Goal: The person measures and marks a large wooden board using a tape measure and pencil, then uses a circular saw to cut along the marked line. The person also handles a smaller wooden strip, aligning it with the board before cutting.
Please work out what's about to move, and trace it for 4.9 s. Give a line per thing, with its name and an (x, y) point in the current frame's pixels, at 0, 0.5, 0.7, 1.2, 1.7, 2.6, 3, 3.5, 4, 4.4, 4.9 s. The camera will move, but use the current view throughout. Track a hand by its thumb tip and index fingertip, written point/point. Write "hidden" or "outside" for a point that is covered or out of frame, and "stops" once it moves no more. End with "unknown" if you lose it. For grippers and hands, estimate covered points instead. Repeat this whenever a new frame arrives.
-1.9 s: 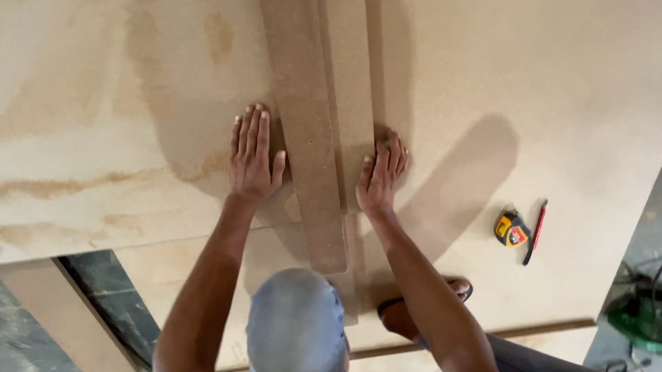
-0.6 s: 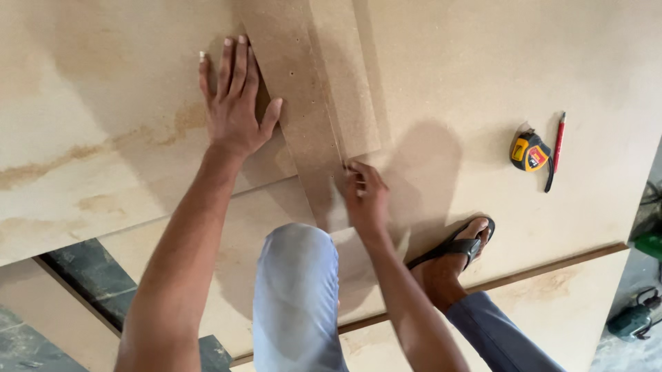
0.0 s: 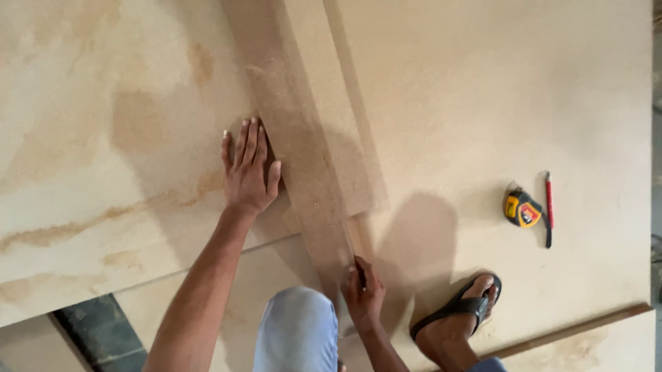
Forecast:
long brown wooden guide plank: (290, 129) (291, 127) (293, 132) (294, 131) (294, 132) (297, 160) stops
right hand: (354, 267)/(356, 256) (346, 244)/(350, 232) (345, 241)/(348, 229) (345, 238)/(346, 220) (343, 239)/(345, 220) (342, 245)/(344, 226) stops

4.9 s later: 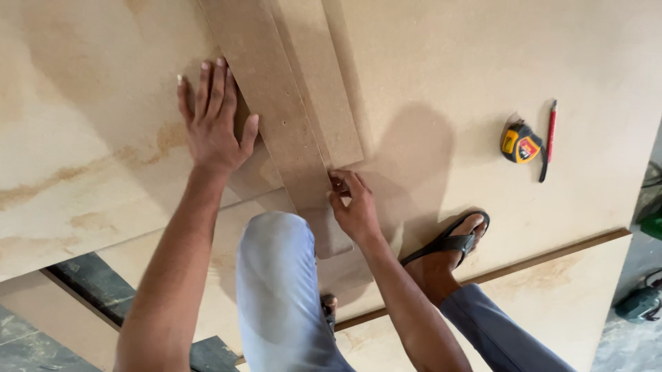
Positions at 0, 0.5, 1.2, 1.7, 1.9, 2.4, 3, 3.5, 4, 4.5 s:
long brown wooden guide plank: (277, 98) (260, 30) outside outside outside outside outside stops
left hand: (256, 113)/(229, 71) (278, 139)/(253, 97) (217, 18)/outside (215, 7)/outside (212, 4)/outside (207, 0)/outside outside (230, 7)/outside (464, 152)/(472, 129) (576, 215)/(593, 194)
right hand: (332, 193)/(333, 171) (341, 200)/(342, 184) (247, 1)/outside outside outside outside outside (436, 155)/(435, 146) (529, 210)/(525, 201) (644, 273)/(629, 265)

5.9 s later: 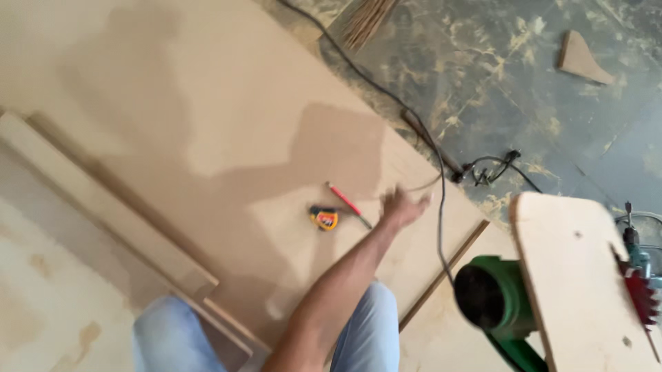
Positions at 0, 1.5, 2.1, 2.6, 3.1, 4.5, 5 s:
green circular saw with wooden base: (548, 295) (251, 138) (257, 111) stops
left hand: (439, 187)/(421, 197) (78, 271)/(60, 256) (81, 262)/(58, 249) (80, 262)/(55, 249) (87, 261)/(64, 247) (75, 254)/(50, 240) (80, 241)/(52, 225)
right hand: (589, 330)/(590, 297) (203, 153)/(209, 144) (252, 260)/(246, 215) (253, 249)/(249, 226) (181, 310)/(187, 305) (199, 304)/(202, 298) (268, 157)/(260, 166)

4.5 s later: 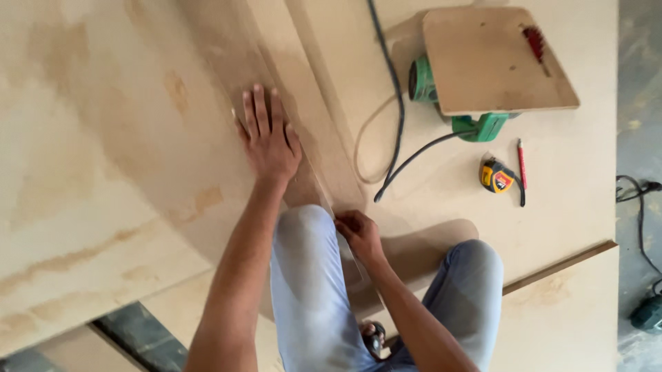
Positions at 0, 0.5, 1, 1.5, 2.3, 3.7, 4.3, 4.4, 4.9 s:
green circular saw with wooden base: (481, 72) (481, 72) (493, 66) (443, 108) (393, 214) (386, 187) (381, 161) (379, 156) (372, 122)
left hand: (286, 123)/(270, 90) (297, 112)/(283, 77) (301, 123)/(286, 88) (313, 163)/(294, 100) (316, 175)/(291, 104) (317, 167)/(294, 95) (288, 148)/(296, 95) (286, 147)/(296, 95) (313, 157)/(296, 94)
right hand: (338, 225)/(339, 218) (484, 149)/(462, 145) (538, 112)/(522, 104) (453, 117)/(460, 108) (397, 247)/(399, 241) (385, 219)/(389, 217) (379, 190)/(383, 193) (378, 185)/(382, 188) (369, 150)/(378, 156)

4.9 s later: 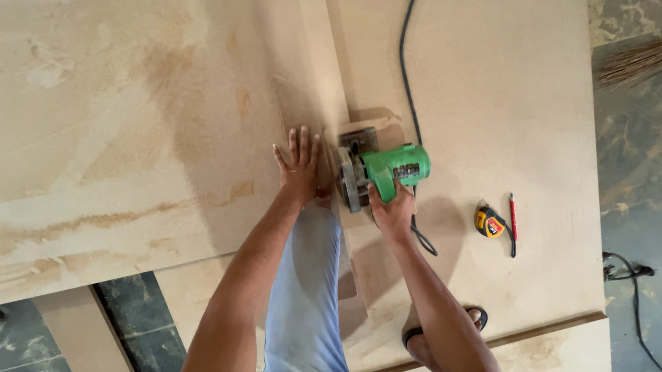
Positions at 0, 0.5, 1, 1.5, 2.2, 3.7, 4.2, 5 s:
green circular saw with wooden base: (379, 167) (371, 135) (369, 119) (366, 112) (346, 97) (349, 59) outside outside
left hand: (323, 193)/(316, 136) (327, 200)/(316, 135) (327, 196)/(316, 132) (322, 184)/(312, 133) (300, 91)/(290, 63) (307, 67)/(298, 37) (306, 65)/(297, 34) (309, 73)/(298, 45)
right hand: (372, 186)/(380, 193) (365, 149)/(371, 156) (364, 135)/(364, 133) (359, 135)/(367, 142) (357, 129)/(363, 134) (358, 96)/(363, 103) (344, 44)/(349, 54) outside

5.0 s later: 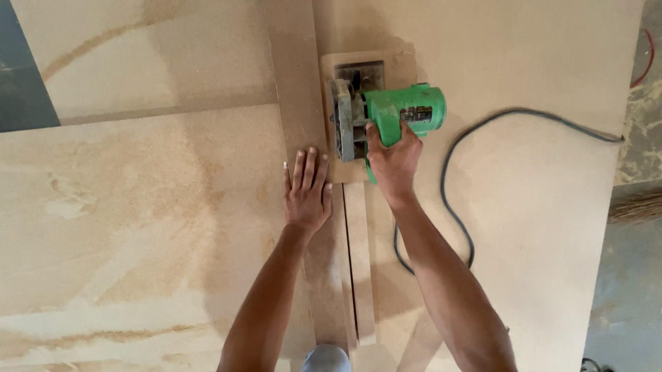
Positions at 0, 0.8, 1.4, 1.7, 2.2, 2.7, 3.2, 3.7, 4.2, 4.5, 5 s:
long brown wooden guide plank: (307, 160) (307, 160) (307, 160) (307, 160) (307, 160) (307, 160) (307, 160) (325, 220) (338, 196) (358, 196) (389, 223)
green circular saw with wooden base: (381, 114) (432, 101) (528, 134) (526, 167) (526, 167) hidden hidden hidden hidden hidden hidden
narrow pale wooden strip: (359, 243) (359, 243) (359, 243) (359, 243) (368, 247) (345, 287) (337, 337) outside outside outside hidden
left hand: (328, 184)/(324, 155) (327, 190)/(322, 162) (333, 199)/(329, 170) (335, 199)/(331, 169) (283, 333)/(270, 306) (273, 315)/(264, 287) (265, 302)/(265, 281) (269, 308)/(262, 288) (266, 309)/(261, 286) (265, 308)/(260, 285) (268, 303)/(263, 288)
right hand: (372, 122)/(377, 130) (483, 117)/(468, 116) (549, 172)/(535, 162) (468, 240)/(479, 224) (351, 321)/(354, 302) (344, 311)/(357, 288) (357, 330)/(368, 313) (278, 323)/(316, 300) (288, 303)/(336, 286) (299, 296)/(349, 286) (339, 319)/(384, 313)

